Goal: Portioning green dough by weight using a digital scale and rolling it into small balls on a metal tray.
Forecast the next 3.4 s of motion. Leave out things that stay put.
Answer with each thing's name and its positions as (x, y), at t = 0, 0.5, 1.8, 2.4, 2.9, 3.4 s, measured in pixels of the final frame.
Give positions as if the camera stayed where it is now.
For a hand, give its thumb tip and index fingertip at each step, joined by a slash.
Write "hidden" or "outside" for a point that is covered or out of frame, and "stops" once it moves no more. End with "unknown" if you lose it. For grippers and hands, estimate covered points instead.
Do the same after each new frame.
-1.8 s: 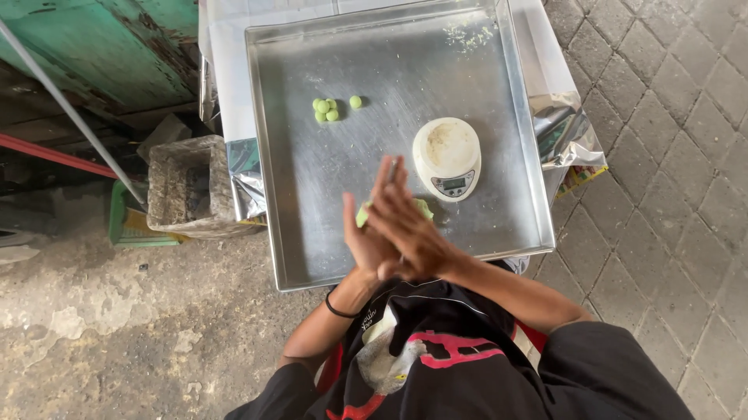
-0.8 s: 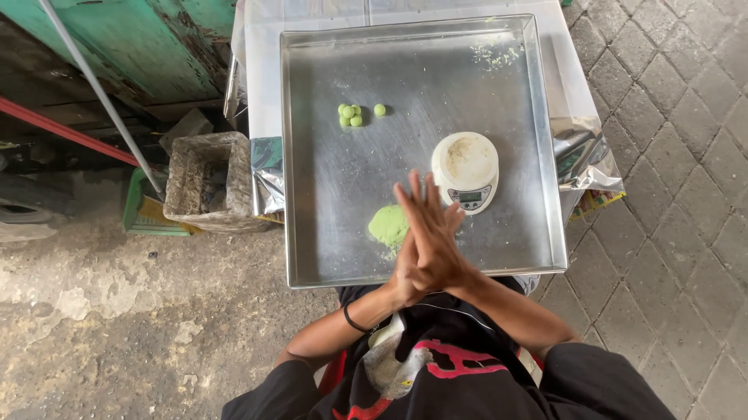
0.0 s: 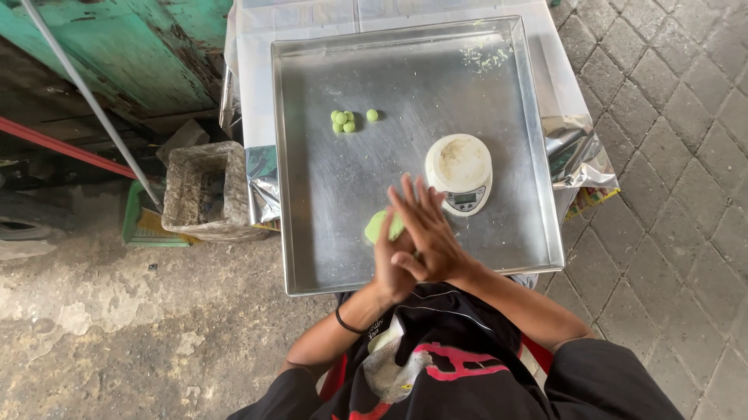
left hand: (388, 199)/(424, 187) (374, 237)/(402, 190) (373, 205)/(413, 186) (381, 204)/(418, 191) (358, 224)/(401, 173) (355, 206)/(405, 172)
right hand: (391, 270)/(386, 198) (378, 307)/(360, 234) (390, 266)/(383, 197) (379, 305)/(357, 228) (374, 322)/(349, 244) (386, 308)/(362, 230)

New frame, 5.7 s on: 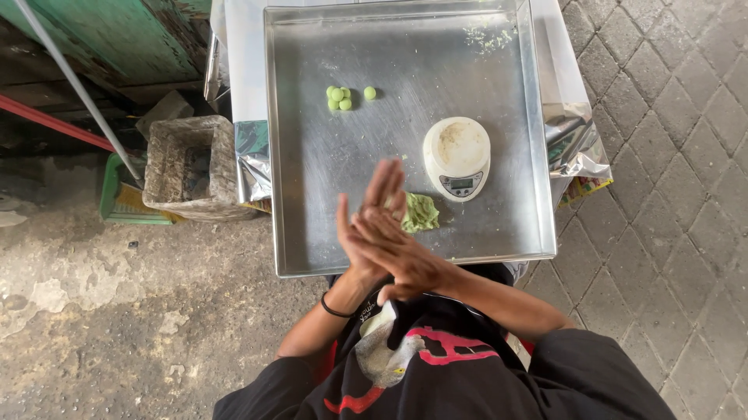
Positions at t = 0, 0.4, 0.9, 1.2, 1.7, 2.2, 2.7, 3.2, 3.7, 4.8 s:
left hand: (346, 197)/(385, 163) (354, 208)/(386, 166) (338, 199)/(376, 160) (370, 193)/(392, 184) (347, 196)/(381, 162) (346, 194)/(387, 161) (335, 194)/(373, 153) (331, 190)/(374, 155) (335, 195)/(373, 156) (337, 190)/(378, 159)
right hand: (374, 307)/(346, 234) (370, 296)/(346, 223) (376, 296)/(346, 224) (381, 259)/(363, 183) (383, 282)/(349, 207) (375, 309)/(343, 237) (379, 293)/(351, 226) (376, 286)/(353, 218) (376, 276)/(355, 207) (370, 279)/(345, 207)

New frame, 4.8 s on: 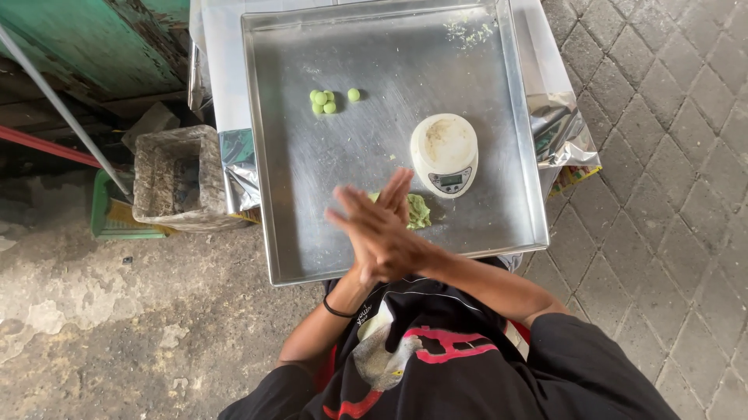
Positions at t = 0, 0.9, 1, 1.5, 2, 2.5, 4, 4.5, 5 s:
small green dough ball: hidden hidden hidden hidden hidden (365, 217) (352, 99) stops
left hand: (322, 194)/(361, 160) (325, 199)/(365, 160) (328, 200)/(368, 161) (323, 193)/(362, 156) (326, 234)/(330, 187) (348, 189)/(369, 167) (332, 101)/(342, 85) (343, 101)/(349, 94) (342, 103)/(349, 99)
right hand: (361, 282)/(330, 211) (363, 279)/(331, 204) (365, 304)/(326, 232) (359, 306)/(323, 238) (350, 284)/(326, 236) (364, 223)/(358, 204) (352, 109)/(352, 99) stops

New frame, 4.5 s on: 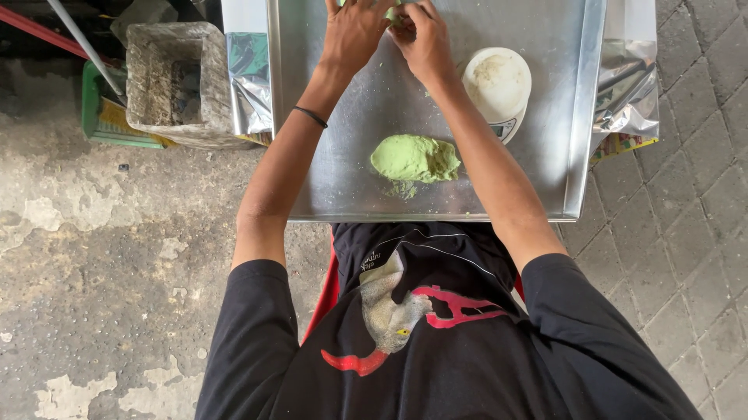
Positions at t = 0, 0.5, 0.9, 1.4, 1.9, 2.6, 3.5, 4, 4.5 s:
green dough piece: hidden hidden hidden hidden hidden hidden hidden (439, 184) (499, 116)
left hand: (383, 15)/(392, 6) (382, 16)/(391, 13) (387, 30)/(392, 15) (390, 42)/(395, 23) (425, 139)/(431, 115) (437, 162)/(433, 137) stops
right hand: (391, 26)/(393, 17) (396, 27)/(397, 20) (398, 30)/(399, 19) (416, 60)/(418, 48) (447, 165)/(443, 146) (427, 179)/(439, 162) (431, 182)/(436, 171) (438, 185)/(442, 182) (492, 127)/(508, 105)

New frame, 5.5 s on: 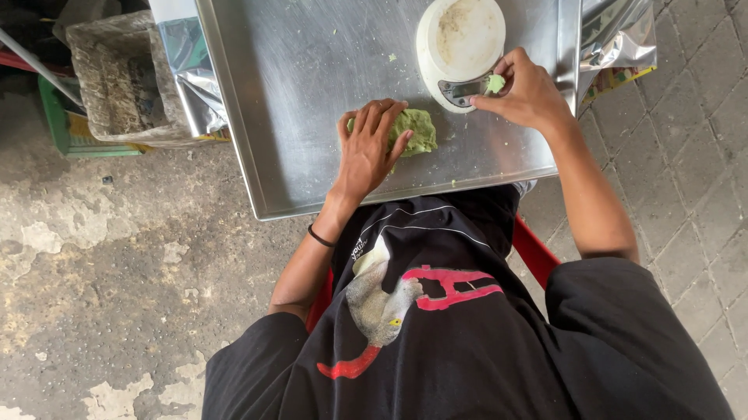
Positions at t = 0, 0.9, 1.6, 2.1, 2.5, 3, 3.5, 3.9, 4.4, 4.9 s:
green dough piece: (496, 83) (494, 84) (498, 42) (472, 26) (467, 34) stops
small green dough pinch: hidden hidden hidden hidden hidden hidden hidden (421, 152) (424, 160) (478, 36)
right hand: (471, 102)/(499, 76) (473, 105)/(499, 77) (497, 50)/(496, 38) (475, 32)/(483, 24) (468, 39)/(478, 30) (434, 120)/(429, 118) (421, 150)/(421, 145) (420, 157)/(415, 140) (422, 160)/(421, 156) (485, 36)/(478, 29)

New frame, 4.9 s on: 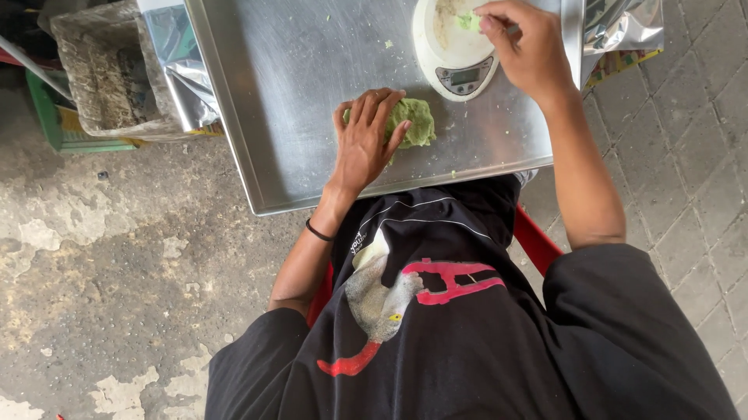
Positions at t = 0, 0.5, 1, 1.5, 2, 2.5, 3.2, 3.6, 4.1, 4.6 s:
right hand: (484, 21)/(477, 14) (475, 16)/(474, 18) (415, 141)/(416, 130) (413, 145)/(421, 143) (411, 144)/(417, 131) (412, 147)/(417, 145) (495, 26)/(492, 21) (478, 20)/outside (486, 18)/(494, 15) (413, 147)/(421, 139)

